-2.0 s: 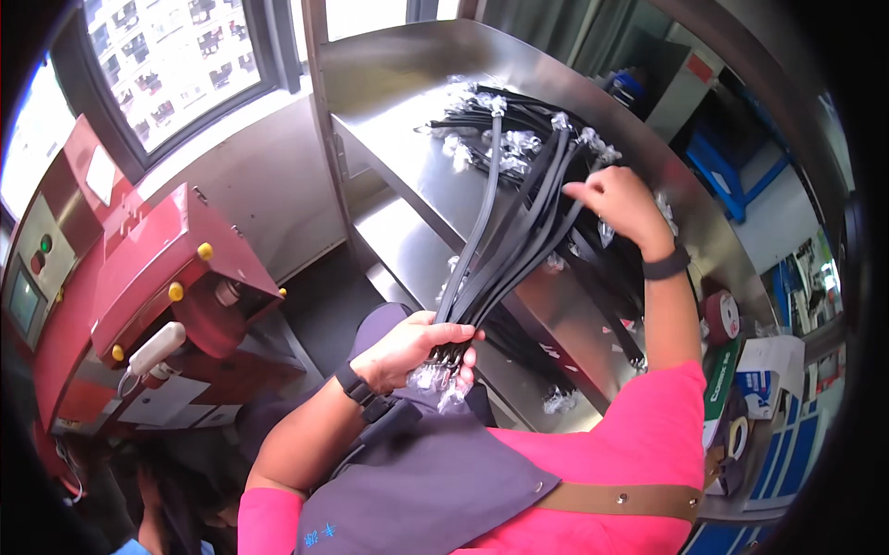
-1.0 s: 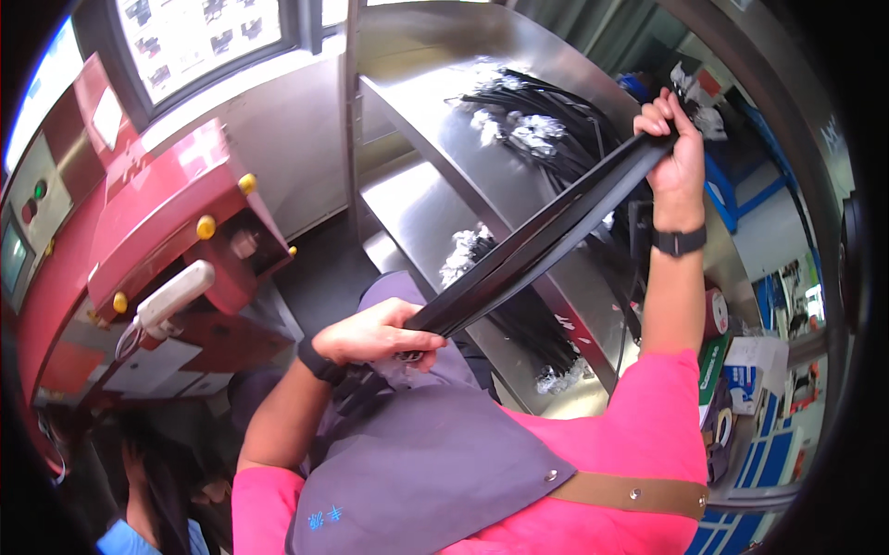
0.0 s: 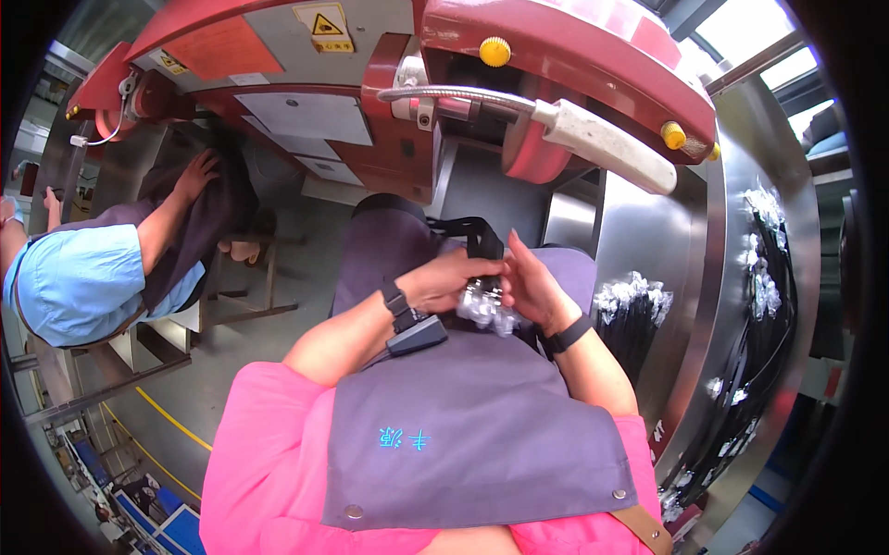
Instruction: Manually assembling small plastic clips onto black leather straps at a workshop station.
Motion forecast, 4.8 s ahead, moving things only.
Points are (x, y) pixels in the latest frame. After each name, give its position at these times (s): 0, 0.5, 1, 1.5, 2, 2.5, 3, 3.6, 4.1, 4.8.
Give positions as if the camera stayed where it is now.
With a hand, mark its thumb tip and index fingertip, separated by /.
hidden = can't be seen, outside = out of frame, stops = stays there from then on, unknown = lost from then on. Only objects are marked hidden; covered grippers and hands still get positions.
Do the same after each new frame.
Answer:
bundle of black leather straps with plastic-wrapped clasps: (481, 244) (493, 246) (461, 223) (456, 221) (486, 211) (491, 205) (488, 202) stops
left hand: (500, 266)/(507, 274) (508, 276)/(517, 279) (487, 224)/(498, 226) (488, 233)/(492, 222) (516, 212)/(525, 207) (521, 198)/(541, 200) (514, 195)/(536, 197) (520, 195)/(538, 195) (514, 195)/(530, 195) (523, 194)/(535, 191)
right hand: (517, 238)/(484, 261) (484, 239)/(464, 236) (504, 261)/(505, 238) (517, 256)/(519, 243) (557, 220)/(560, 210) (559, 193)/(558, 186) (553, 186)/(553, 181) (561, 193)/(561, 182) (557, 195)/(557, 184) (565, 194)/(567, 184)

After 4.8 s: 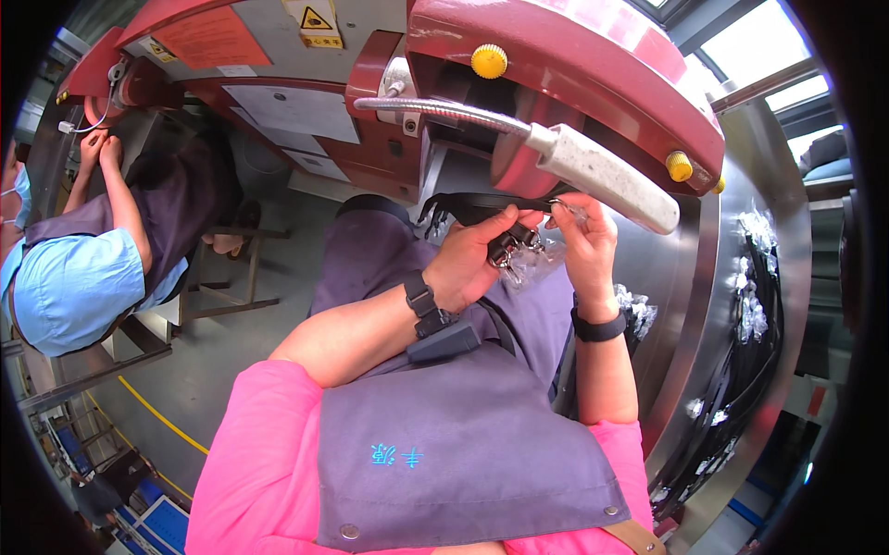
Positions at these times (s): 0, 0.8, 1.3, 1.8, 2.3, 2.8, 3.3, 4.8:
bundle of black leather straps with plastic-wrapped clasps: (475, 208) (468, 209) (471, 208) (466, 207) (471, 216) (490, 219) (474, 211) (466, 213)
left hand: (512, 208)/(525, 204) (502, 211)/(514, 209) (500, 205)/(514, 204) (500, 206)/(511, 203) (510, 209)/(525, 216) (526, 224)/(532, 221) (506, 217)/(513, 206) (495, 224)/(506, 215)
right hand: (556, 209)/(558, 198) (549, 213)/(548, 207) (550, 198)/(547, 194) (548, 203)/(547, 196) (566, 230)/(564, 224) (556, 259)/(559, 250) (549, 230)/(554, 220) (548, 238)/(550, 232)

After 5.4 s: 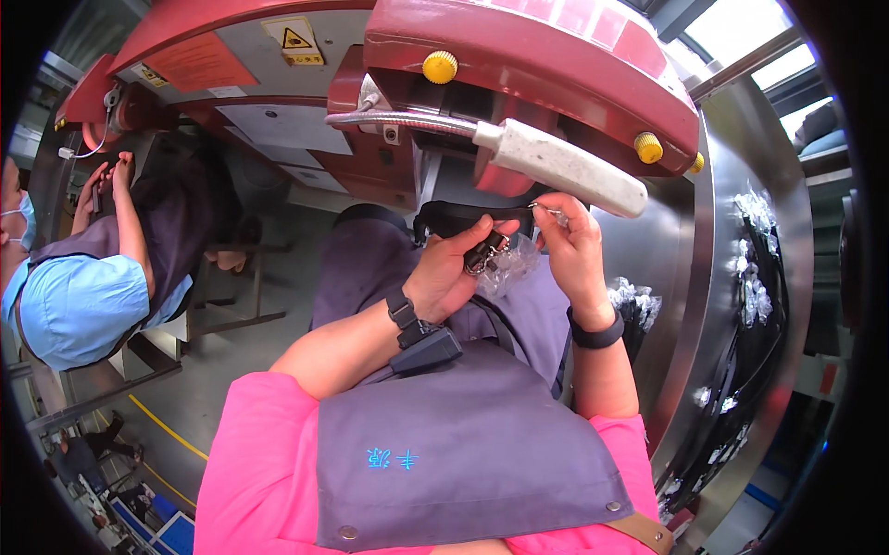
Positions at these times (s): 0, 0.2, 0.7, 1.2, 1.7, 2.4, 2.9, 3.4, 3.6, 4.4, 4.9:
bundle of black leather straps with plastic-wrapped clasps: (461, 218) (459, 217) (460, 213) (462, 211) (463, 210) (458, 209) (464, 214) (459, 208) (457, 208) (479, 223) (486, 241)
left hand: (485, 218)/(499, 215) (481, 214)/(498, 215) (484, 211)/(502, 213) (488, 208)/(503, 204) (489, 208)/(501, 204) (488, 204)/(500, 203) (494, 219)/(506, 204) (488, 207)/(501, 203) (487, 205)/(502, 204) (503, 225)/(511, 239) (514, 243)/(516, 255)
right hand: (537, 213)/(538, 205) (533, 205)/(533, 200) (533, 200)/(533, 194) (542, 201)/(537, 194) (540, 204)/(537, 194) (539, 197)/(535, 188) (550, 217)/(548, 206) (540, 203)/(539, 193) (540, 202)/(538, 192) (539, 250)/(552, 233) (581, 212)/(550, 246)

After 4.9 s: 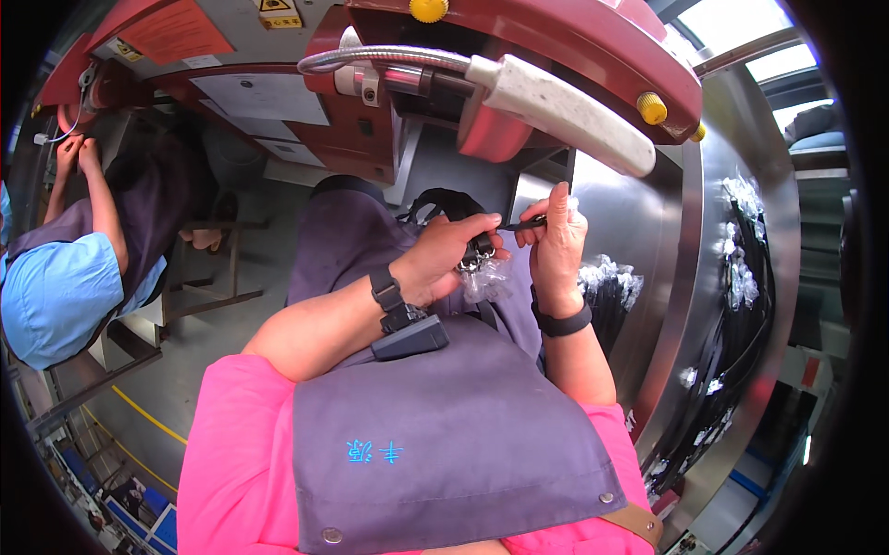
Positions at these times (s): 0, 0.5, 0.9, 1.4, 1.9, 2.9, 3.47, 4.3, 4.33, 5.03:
bundle of black leather straps with plastic-wrapped clasps: (464, 212) (452, 200) (436, 196) (443, 182) (441, 182) (441, 181) (452, 183) (437, 185) stops
left hand: (493, 215)/(495, 227) (474, 195)/(499, 201) (471, 203)/(479, 193) (478, 179)/(490, 179) (472, 175)/(490, 178) (475, 177)/(490, 178) (486, 177)/(503, 180) (474, 190)/(481, 187) (473, 188)/(481, 186) (466, 177)/(481, 177)
right hand: (564, 184)/(531, 219) (509, 221)/(509, 215) (514, 221)/(517, 209) (524, 169)/(519, 170) (517, 163)/(516, 163) (522, 167)/(517, 166) (540, 180)/(539, 172) (521, 195)/(526, 187) (521, 191)/(525, 183) (515, 165)/(514, 161)

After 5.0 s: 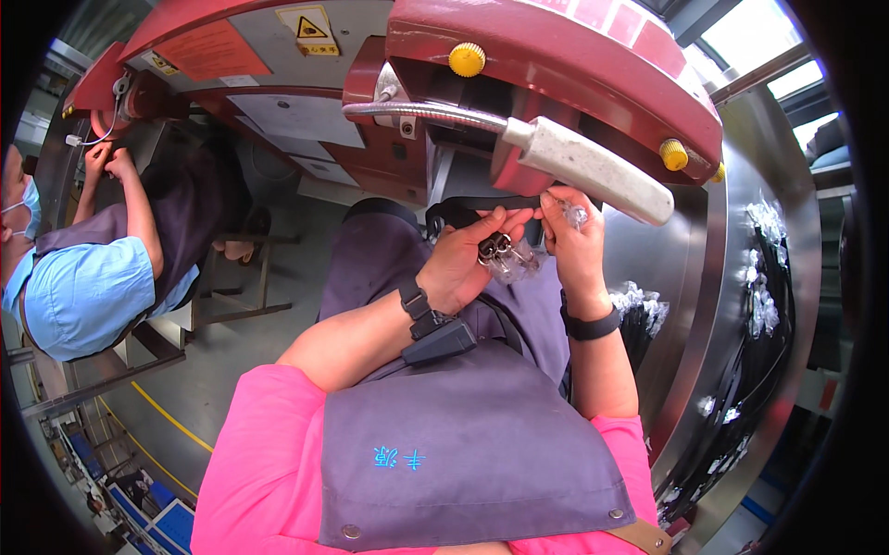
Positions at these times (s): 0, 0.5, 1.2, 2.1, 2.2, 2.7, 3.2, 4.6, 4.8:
bundle of black leather straps with plastic-wrapped clasps: (469, 212) (470, 210) (473, 209) (463, 213) (464, 212) (465, 207) (483, 215) (480, 235) (470, 230)
left hand: (499, 208)/(513, 208) (508, 208)/(520, 208) (509, 208)/(523, 207) (499, 219)/(505, 217) (496, 213)/(502, 216) (492, 203)/(498, 209) (516, 214)/(529, 218) (500, 231)/(523, 240) (500, 234)/(514, 231)
right hand: (546, 197)/(544, 192) (555, 203)/(554, 195) (558, 200)/(556, 195) (550, 230)/(552, 224) (550, 222)/(550, 216) (549, 199)/(546, 197) (571, 221)/(586, 217) (563, 237)/(547, 250) (525, 261)/(520, 253)

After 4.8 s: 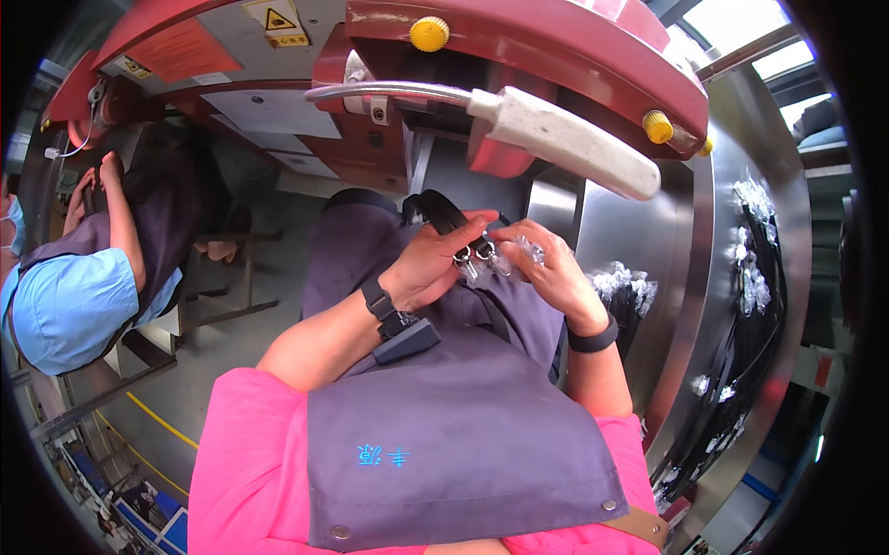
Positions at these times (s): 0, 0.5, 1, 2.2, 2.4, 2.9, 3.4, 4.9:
bundle of black leather straps with plastic-wrapped clasps: (447, 215) (448, 211) (453, 200) (452, 195) (450, 197) (448, 196) (460, 193) (446, 197)
left hand: (478, 218)/(493, 215) (477, 223)/(483, 208) (487, 200)/(498, 196) (493, 192)/(508, 190) (489, 194)/(504, 193) (485, 191)/(499, 192) (495, 192)/(510, 190) (478, 192)/(491, 193)
right hand: (506, 245)/(501, 236) (520, 241)/(522, 233) (533, 194)/(528, 192) (541, 184)/(535, 181) (538, 185)/(534, 182) (532, 180)/(527, 178) (545, 186)/(540, 181) (529, 183)/(527, 178)

